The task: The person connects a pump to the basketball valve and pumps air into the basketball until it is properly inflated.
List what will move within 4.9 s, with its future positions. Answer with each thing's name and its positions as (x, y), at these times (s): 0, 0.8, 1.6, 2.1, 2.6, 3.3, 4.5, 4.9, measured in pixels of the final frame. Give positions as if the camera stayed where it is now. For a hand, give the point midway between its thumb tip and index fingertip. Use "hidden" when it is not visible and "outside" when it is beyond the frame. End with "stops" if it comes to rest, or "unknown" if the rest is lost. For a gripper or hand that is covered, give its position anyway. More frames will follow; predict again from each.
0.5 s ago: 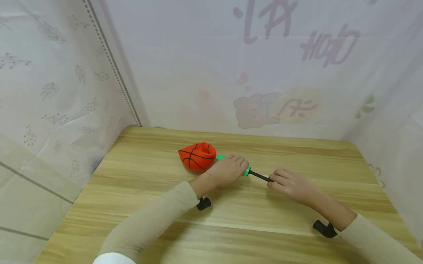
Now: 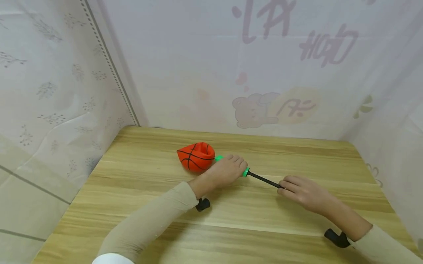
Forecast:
right hand: (277, 192) (252, 181) (276, 193) (253, 182) (254, 182) (276, 190) (269, 191) (276, 192)

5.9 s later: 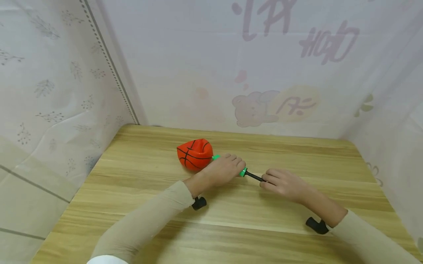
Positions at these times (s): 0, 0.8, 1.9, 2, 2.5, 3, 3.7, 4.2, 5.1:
right hand: (259, 185) (262, 185) (275, 191) (276, 192) (256, 183) (252, 180) (277, 193) (254, 182) (277, 191)

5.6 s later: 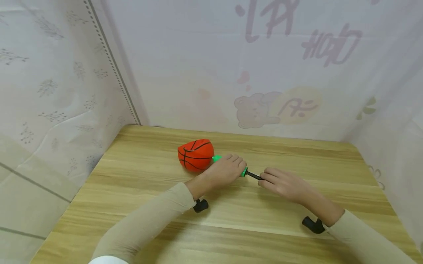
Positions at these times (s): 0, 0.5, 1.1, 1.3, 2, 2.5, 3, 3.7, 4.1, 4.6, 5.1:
right hand: (257, 184) (254, 182) (277, 192) (277, 192) (249, 179) (264, 188) (279, 193) (253, 183) (256, 184) (276, 194) (262, 187)

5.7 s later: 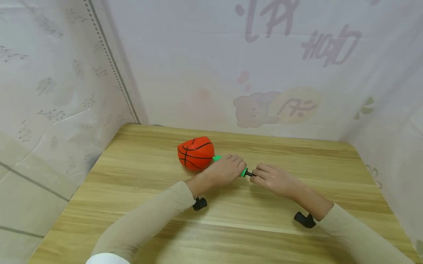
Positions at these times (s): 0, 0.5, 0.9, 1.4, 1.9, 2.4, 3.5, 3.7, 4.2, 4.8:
right hand: (250, 180) (273, 192) (273, 193) (252, 183) (257, 188) (274, 197) (250, 182) (250, 182) (267, 194) (264, 190)

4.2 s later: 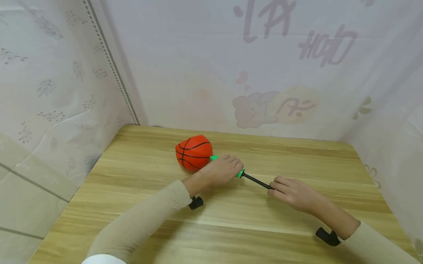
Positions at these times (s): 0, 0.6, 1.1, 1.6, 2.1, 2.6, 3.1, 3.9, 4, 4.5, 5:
right hand: (267, 194) (263, 190) (247, 181) (260, 190) (273, 194) (255, 185) (248, 181) (269, 190) (271, 190) (259, 182) (248, 176)

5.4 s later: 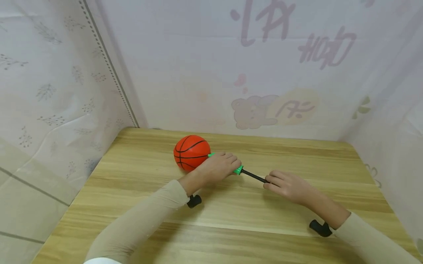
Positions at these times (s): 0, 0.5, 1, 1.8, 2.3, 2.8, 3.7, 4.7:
right hand: (262, 186) (267, 187) (249, 178) (273, 189) (258, 183) (249, 178) (266, 187) (257, 183)

